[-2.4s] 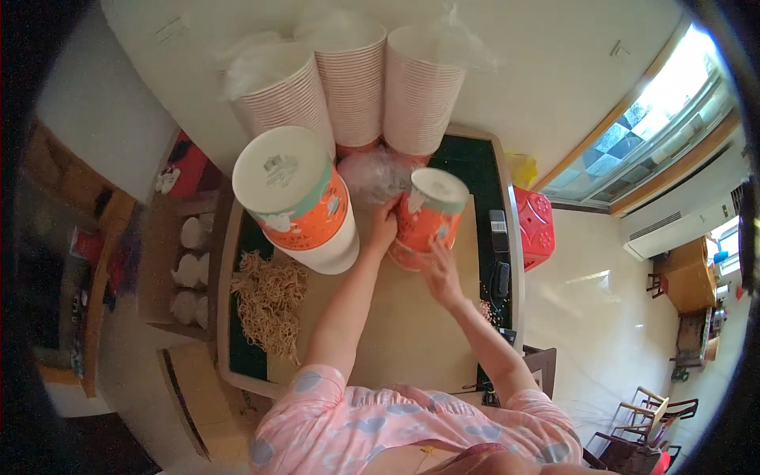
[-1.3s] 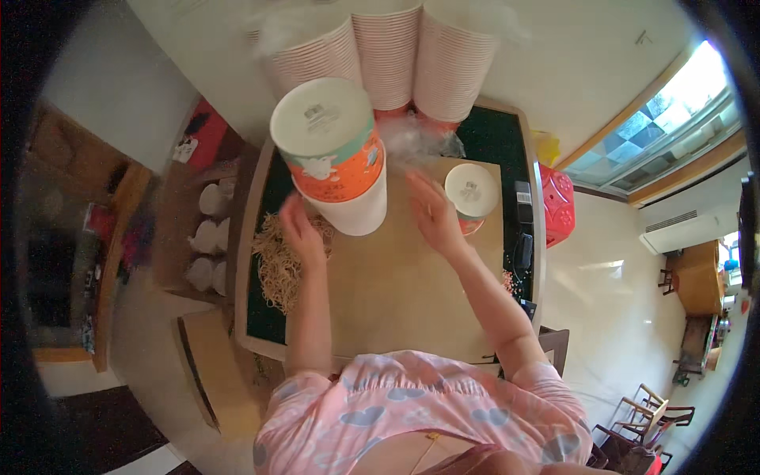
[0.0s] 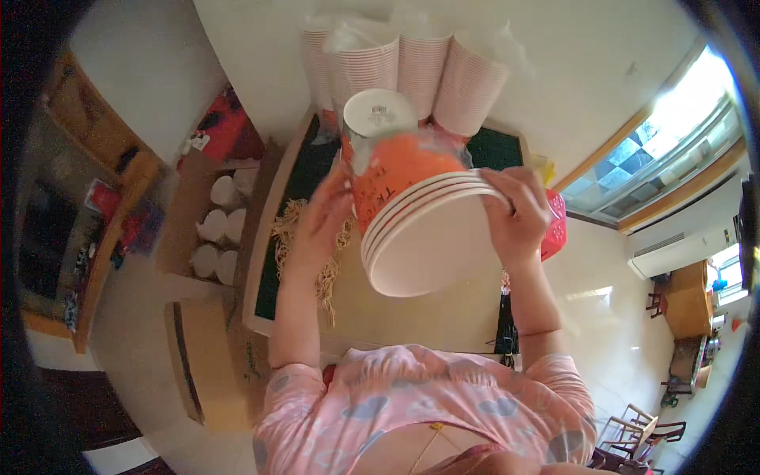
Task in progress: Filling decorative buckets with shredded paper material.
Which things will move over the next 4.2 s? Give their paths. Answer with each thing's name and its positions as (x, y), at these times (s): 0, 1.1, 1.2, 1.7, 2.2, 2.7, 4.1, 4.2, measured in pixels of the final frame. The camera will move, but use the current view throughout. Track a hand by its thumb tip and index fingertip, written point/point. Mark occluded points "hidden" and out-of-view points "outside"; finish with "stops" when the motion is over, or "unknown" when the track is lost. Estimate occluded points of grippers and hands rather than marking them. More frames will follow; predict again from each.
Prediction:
orange paper bucket with white interior: (404, 178) (395, 305) (402, 312) (420, 302) (414, 271) stops
nested bunch of orange trick-or-treat buckets: (425, 226) (445, 296) (457, 289) (429, 226) (463, 143) (384, 118) (379, 130) (379, 130)
strand of tan paper twine: hidden hidden hidden hidden hidden hidden (287, 193) (307, 201)
left hand: (346, 200)/(341, 169) (392, 277)/(392, 268) (392, 281)/(391, 269) (390, 285)/(388, 282) (354, 151)/(380, 138) (312, 104)/(322, 95) (265, 166)/(262, 154) (298, 197)/(295, 190)
right hand: (488, 192)/(486, 175) (479, 264)/(481, 259) (491, 256)/(491, 251) (461, 226)/(464, 211) (523, 183)/(519, 164) (443, 144)/(442, 108) (454, 261)/(460, 249) (444, 275)/(441, 266)

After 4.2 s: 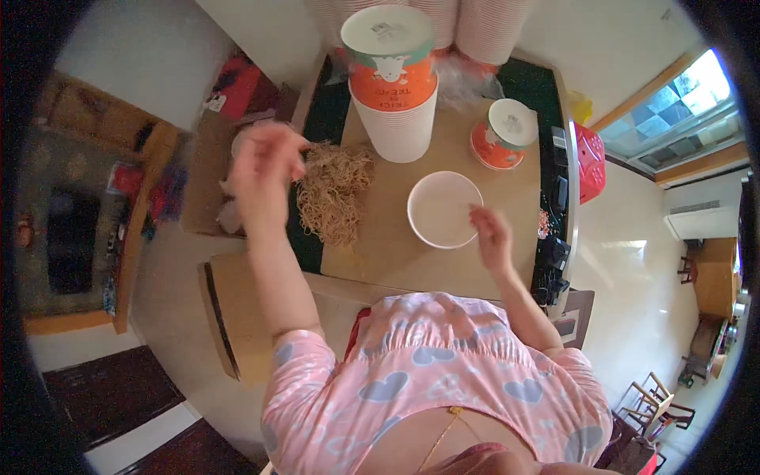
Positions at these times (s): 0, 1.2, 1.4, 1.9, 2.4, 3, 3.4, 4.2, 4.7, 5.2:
orange paper bucket with white interior: (445, 210) (445, 210) (445, 210) (445, 210) (445, 210) (478, 197) (458, 196) (441, 210) (436, 212) (435, 220)
strand of tan paper twine: (306, 147) (387, 262) (407, 262) (456, 261) (483, 250) (481, 244) (478, 251) (498, 232) (498, 233) (471, 238)
left hand: (296, 144)/(292, 137) (426, 285)/(426, 280) (430, 289)/(430, 285) (462, 247)/(464, 241) (481, 224)/(482, 227) (476, 216)/(472, 219) (456, 226)/(456, 198) (444, 227)/(444, 212) (454, 220)/(454, 218) (452, 217)/(456, 223)
right hand: (474, 217)/(471, 207) (474, 257)/(466, 252) (512, 230)/(506, 222) (504, 224)/(506, 215) (488, 231)/(493, 221) (484, 214)/(485, 212) (464, 209)/(464, 207) (455, 219)/(457, 215) (462, 222)/(465, 218) (462, 234)/(463, 228)

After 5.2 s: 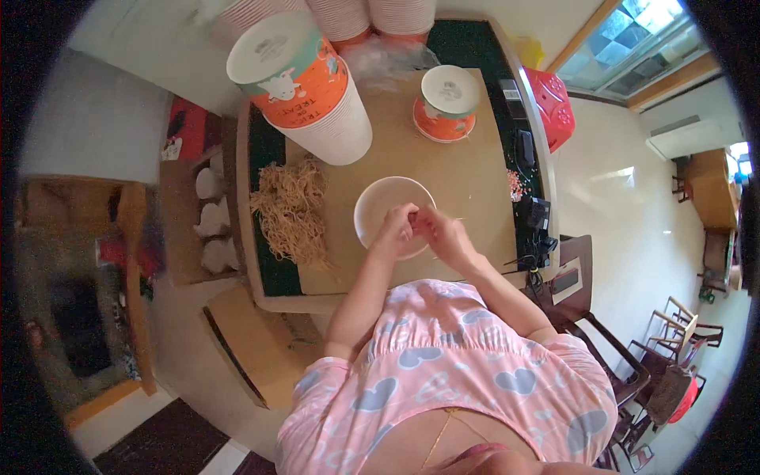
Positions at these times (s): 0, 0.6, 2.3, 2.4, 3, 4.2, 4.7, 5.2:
orange paper bucket with white interior: (394, 215) (402, 214) (409, 211) (408, 212) (408, 212) (399, 211) (391, 215) (388, 218)
strand of tan paper twine: (437, 223) (426, 221) (432, 222) (431, 222) (431, 224) (427, 243) (422, 246) (426, 237)
left hand: (414, 205)/(420, 210) (423, 211)/(430, 217) (436, 209)/(436, 212) (436, 208)/(435, 212) (441, 209)/(432, 215) (432, 207)/(434, 207) (429, 215)/(428, 213) (425, 211)/(423, 210)
right hand: (424, 224)/(423, 217) (420, 260)/(406, 259) (441, 215)/(442, 211) (440, 216)/(441, 212) (443, 218)/(442, 214) (440, 209)/(441, 208) (434, 205)/(434, 205) (432, 211)/(428, 209)

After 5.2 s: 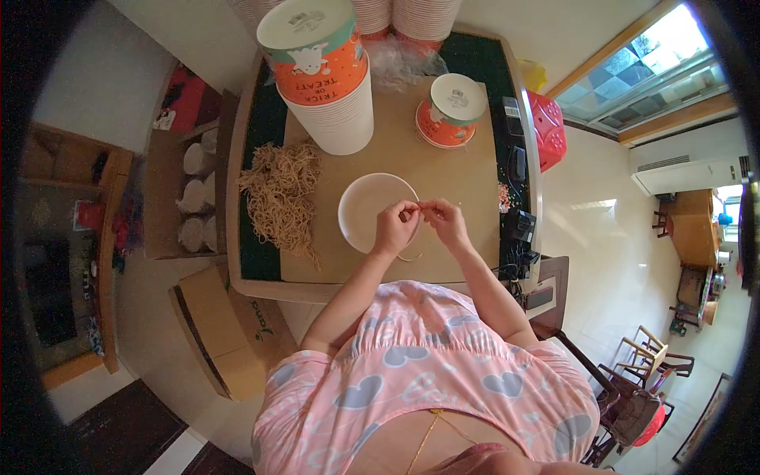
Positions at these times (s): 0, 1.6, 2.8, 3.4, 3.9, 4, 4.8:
left hand: (417, 210)/(415, 208) (413, 215)/(412, 211) (411, 211)/(415, 215) (414, 211)/(416, 214) (417, 217)/(419, 211) (415, 217)/(416, 212) (401, 209)/(405, 214)

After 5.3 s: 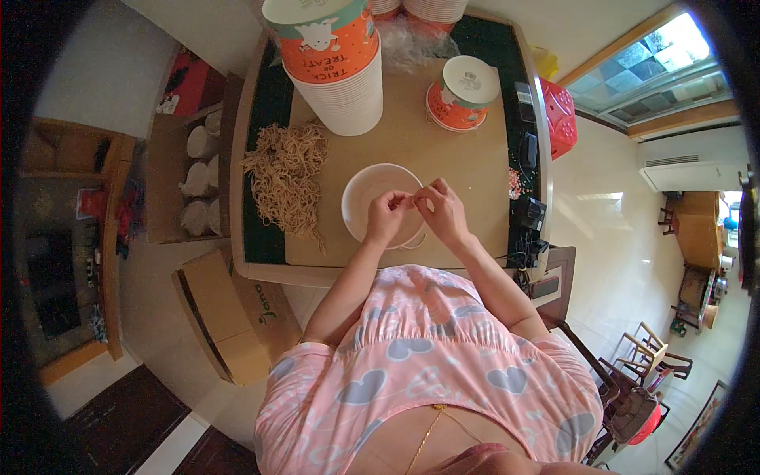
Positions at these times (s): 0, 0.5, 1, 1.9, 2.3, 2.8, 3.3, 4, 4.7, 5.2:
orange paper bucket with white interior: (382, 204) (385, 204) (385, 206) (388, 213) (385, 214) (383, 214) (403, 204) (405, 180) stops
strand of tan paper twine: (422, 233) (423, 233) (422, 235) (412, 205) (410, 207) (425, 216) (394, 248) (404, 227) (473, 192) (456, 197)
left hand: (410, 196)/(411, 197) (409, 200)/(411, 198) (414, 201)/(412, 199) (406, 206)/(407, 207) (406, 207)/(406, 210) (425, 224)/(421, 229) (388, 204)/(392, 210) (381, 197)/(385, 201) (394, 213)/(399, 212) (390, 223)/(390, 226)
right hand: (422, 201)/(421, 199) (425, 200)/(424, 197) (424, 202)/(422, 198) (423, 203)/(423, 201) (419, 204)/(420, 202) (426, 207)/(427, 206) (425, 168)/(423, 158) (418, 235)/(410, 235) (493, 188)/(495, 179) (492, 201)/(495, 187)

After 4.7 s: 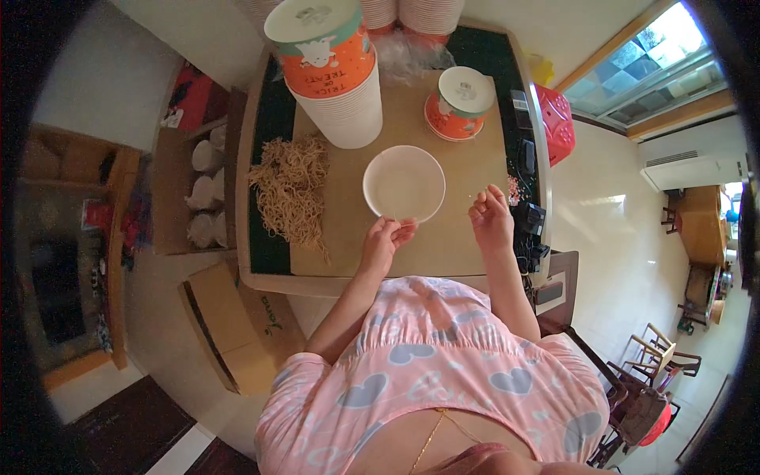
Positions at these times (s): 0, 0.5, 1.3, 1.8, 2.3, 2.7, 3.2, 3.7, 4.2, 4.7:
strand of tan paper twine: (471, 199) (455, 205) (426, 214) (414, 205) (419, 205) (423, 205) (422, 199) (431, 202) stops
left hand: (395, 222)/(400, 221) (392, 232)/(392, 235) (408, 204)/(408, 200) (409, 205)/(408, 198) (416, 204)/(415, 196) (420, 204)/(419, 197) (420, 203)/(419, 197) (424, 204)/(423, 195) (429, 202)/(434, 185) (431, 202)/(430, 197)
right hand: (490, 195)/(493, 186) (489, 206)/(491, 193) (428, 220)/(430, 221) (418, 212)/(420, 210) (423, 208)/(425, 209) (425, 205)/(426, 206) (428, 201)/(431, 202) (438, 204)/(441, 201) stops

